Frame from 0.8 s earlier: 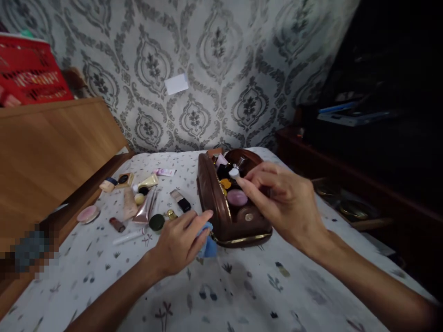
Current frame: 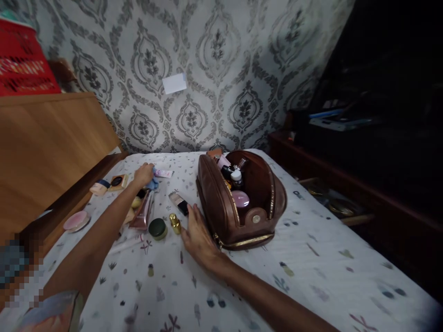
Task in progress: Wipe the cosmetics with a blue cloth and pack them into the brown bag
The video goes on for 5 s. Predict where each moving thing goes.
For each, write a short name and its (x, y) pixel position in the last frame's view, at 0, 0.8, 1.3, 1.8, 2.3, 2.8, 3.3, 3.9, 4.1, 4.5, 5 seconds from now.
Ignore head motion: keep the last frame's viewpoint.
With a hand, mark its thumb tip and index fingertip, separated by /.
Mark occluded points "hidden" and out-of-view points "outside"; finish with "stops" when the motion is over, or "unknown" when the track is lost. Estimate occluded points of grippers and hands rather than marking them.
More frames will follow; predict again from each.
blue cloth: (152, 185) (155, 183) (151, 177) (148, 235) (132, 249) (141, 266) (171, 260) (143, 259) (143, 261) (161, 260) (130, 266)
pink and white cosmetic tube: (163, 173) (164, 170) (153, 162) (173, 223) (176, 249) (170, 254) (167, 255) (162, 257) (160, 259) (169, 268) (152, 267)
left hand: (153, 170)/(155, 168) (156, 177)/(157, 173) (146, 173)/(145, 170) (152, 237)/(158, 218) (131, 237)/(139, 223) (136, 277)/(149, 253) (163, 265)/(176, 258) (134, 265)/(150, 260) (133, 267)/(148, 265) (151, 266)/(166, 250) (121, 273)/(134, 256)
right hand: (185, 231)/(186, 205) (188, 230)/(181, 208) (189, 221)/(183, 207) (162, 229)/(160, 230) (176, 232)/(174, 244) (176, 262)/(175, 243) (172, 268)/(171, 259) (167, 262)/(177, 252) (166, 260)/(175, 253) (163, 275)/(169, 254) (163, 274)/(165, 262)

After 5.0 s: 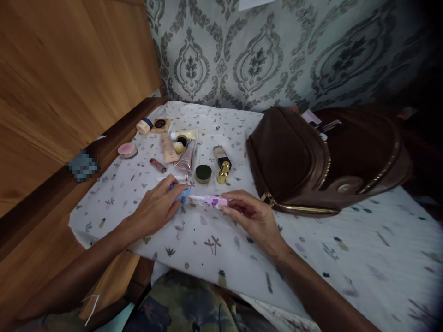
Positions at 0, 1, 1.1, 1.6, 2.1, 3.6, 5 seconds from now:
blue cloth: (184, 195) (187, 211) (196, 205) (177, 208) (182, 206) (238, 217) (311, 234)
pink and white cosmetic tube: (210, 200) (211, 207) (215, 206) (207, 212) (215, 207) (321, 226) outside
brown leather cosmetic bag: (325, 160) (325, 160) (325, 160) (325, 160) (325, 160) (325, 160) (315, 167)
left hand: (178, 197)/(188, 189) (183, 207)/(193, 203) (197, 202)/(207, 193) (187, 213)/(190, 206) (193, 212)/(198, 203) (257, 223)/(260, 210) (290, 240)/(343, 212)
right hand: (223, 208)/(221, 200) (221, 211)/(220, 199) (221, 212)/(219, 200) (222, 217)/(219, 201) (222, 216)/(219, 201) (341, 239)/(342, 214) outside

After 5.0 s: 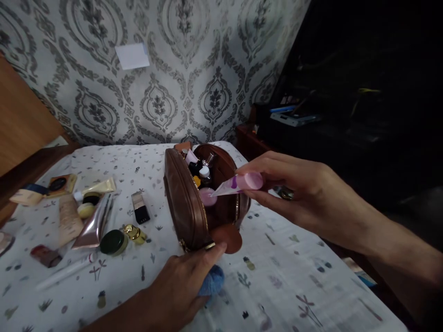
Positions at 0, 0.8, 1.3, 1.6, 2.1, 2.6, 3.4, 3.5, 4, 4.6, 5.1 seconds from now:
blue cloth: (212, 280) (209, 168) (212, 167) (209, 170) (208, 173) (209, 172) (194, 154) (181, 157) (143, 253) (134, 299) (140, 293)
pink and white cosmetic tube: (237, 184) (227, 176) (222, 178) (222, 181) (222, 183) (222, 185) (223, 184) (223, 183) (218, 186) stops
left hand: (203, 292)/(224, 245) (202, 168)/(202, 164) (205, 168)/(210, 162) (202, 172)/(208, 167) (212, 163)/(221, 156) (217, 162)/(219, 156) (200, 147)/(202, 141) (191, 149)/(191, 146) (149, 242)/(157, 237) (137, 288)/(151, 280) (149, 282)/(156, 280)
right hand: (242, 189)/(236, 186) (230, 170)/(231, 180) (227, 173)/(225, 177) (226, 177)/(222, 181) (225, 179)/(217, 181) (226, 178)/(220, 180) (227, 176)/(220, 179) (225, 178)/(218, 178) (208, 157)/(202, 157) (199, 164)/(196, 163) (195, 160)/(194, 164)

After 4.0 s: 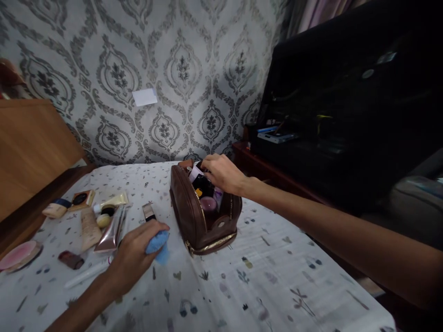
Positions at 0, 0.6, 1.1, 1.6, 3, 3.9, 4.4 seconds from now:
blue cloth: (159, 245) (150, 287) (154, 287) (153, 285) (86, 262) (113, 246) (99, 258)
small gold bottle: (147, 238) (147, 238) (147, 238) (147, 238) (138, 237) (133, 243) (116, 254)
left hand: (163, 236)/(169, 234) (152, 279)/(163, 273) (161, 276)/(166, 277) (163, 273)/(165, 275) (87, 233)/(91, 246) (121, 241)/(120, 232) (107, 245)/(111, 241)
right hand: (207, 171)/(202, 171) (200, 177)/(198, 177) (197, 174)/(196, 177) (215, 168)/(213, 169) (140, 243)/(144, 221) (143, 247)/(147, 245) (137, 253)/(137, 250)

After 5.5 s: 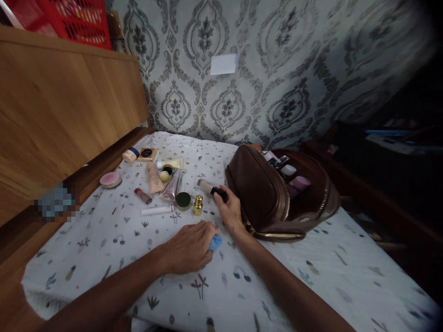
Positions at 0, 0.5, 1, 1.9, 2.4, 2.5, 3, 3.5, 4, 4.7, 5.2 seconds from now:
blue cloth: (215, 243) (183, 208) (191, 220) (197, 216) (175, 238) (173, 238) (197, 222) (175, 245) (194, 224) (185, 239) (187, 262)
foundation bottle with black cap: (213, 190) (212, 202) (202, 222) (203, 224) (197, 225) (197, 226) (194, 238) (198, 230) (195, 241) (198, 243) (202, 239)
left hand: (209, 249)/(215, 241) (184, 209)/(189, 200) (197, 221)/(201, 219) (198, 221)/(208, 215) (172, 245)/(187, 245) (168, 249)/(182, 250) (192, 228)/(209, 220) (165, 258)/(185, 255) (189, 224)/(202, 216) (180, 240)/(194, 236) (179, 268)/(194, 269)
right hand: (215, 193)/(217, 185) (222, 213)/(224, 196) (207, 224)/(211, 211) (203, 231)/(201, 209) (203, 228)/(203, 210) (204, 228)/(205, 211) (206, 230)/(202, 214) (202, 231)/(201, 211) (205, 230)/(202, 213) (201, 240)/(200, 222) (204, 236)/(201, 216)

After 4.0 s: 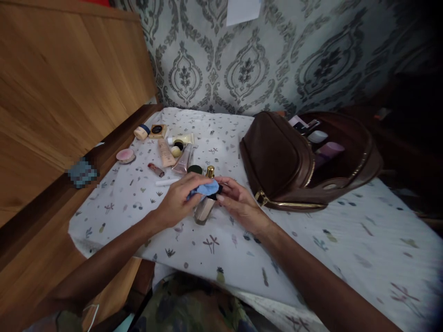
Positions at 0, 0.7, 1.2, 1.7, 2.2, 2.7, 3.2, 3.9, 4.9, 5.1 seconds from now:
blue cloth: (206, 189) (197, 203) (200, 223) (209, 233) (205, 193) (215, 222) (209, 204) stops
foundation bottle with black cap: (207, 206) (210, 208) (214, 205) (217, 205) (218, 211) (229, 202) (230, 197) (228, 191) (229, 185) (228, 186)
left hand: (201, 190)/(214, 181) (192, 204)/(206, 200) (193, 227)/(206, 228) (203, 234)/(217, 235) (204, 195)/(213, 187) (209, 233)/(225, 234) (222, 206)/(220, 192) (226, 206)/(222, 191) (224, 205)/(220, 199) (225, 209)/(214, 204)
right hand: (217, 195)/(214, 181) (212, 204)/(212, 190) (216, 201)/(213, 185) (217, 205)/(217, 194) (221, 202)/(215, 184) (228, 191)/(222, 181) (236, 185)/(228, 176) (240, 176)/(229, 166) (240, 177)/(237, 169) (233, 180)/(229, 166)

